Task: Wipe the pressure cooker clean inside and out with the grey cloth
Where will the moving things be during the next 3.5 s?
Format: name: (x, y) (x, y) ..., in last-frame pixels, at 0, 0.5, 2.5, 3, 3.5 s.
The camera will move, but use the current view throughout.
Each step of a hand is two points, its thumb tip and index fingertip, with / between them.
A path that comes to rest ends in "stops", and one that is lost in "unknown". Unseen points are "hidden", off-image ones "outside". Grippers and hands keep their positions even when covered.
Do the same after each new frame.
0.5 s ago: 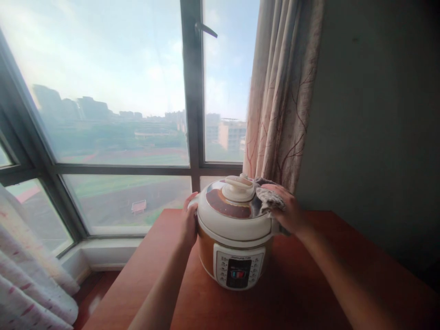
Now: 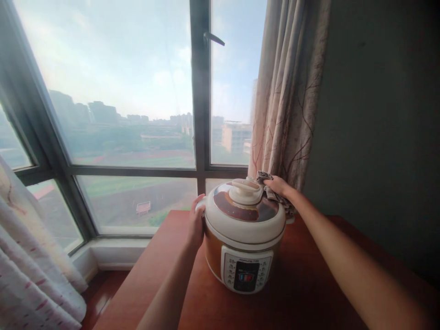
grey cloth: (277, 204) (278, 206) (207, 230) (175, 223) hidden

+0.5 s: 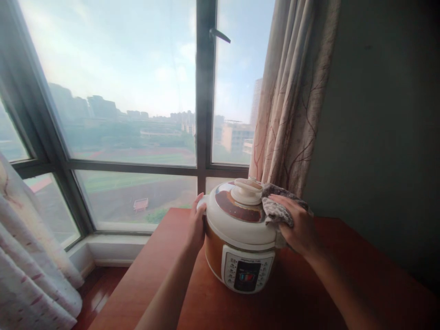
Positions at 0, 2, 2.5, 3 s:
grey cloth: (280, 206) (212, 229) (177, 220) hidden
right hand: (276, 218)/(267, 199) (213, 213)/(202, 200) (201, 245)/(192, 199) (245, 176)/(241, 180)

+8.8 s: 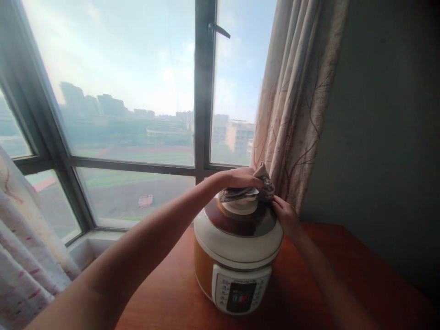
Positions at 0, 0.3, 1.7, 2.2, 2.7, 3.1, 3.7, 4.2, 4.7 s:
grey cloth: (250, 187) (221, 180) (223, 182) (212, 187) (200, 192) (212, 205) (213, 222) (245, 243) (245, 226)
left hand: (260, 188)/(256, 189) (226, 178)/(229, 178) (236, 180)/(233, 184) unknown

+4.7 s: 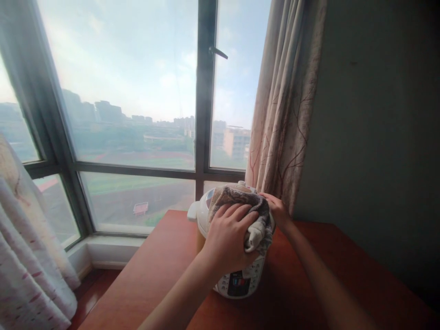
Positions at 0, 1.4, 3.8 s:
grey cloth: (242, 216) (252, 218) (207, 210)
left hand: (257, 251)/(261, 215) (279, 246)/(272, 217) (215, 225)/(217, 198)

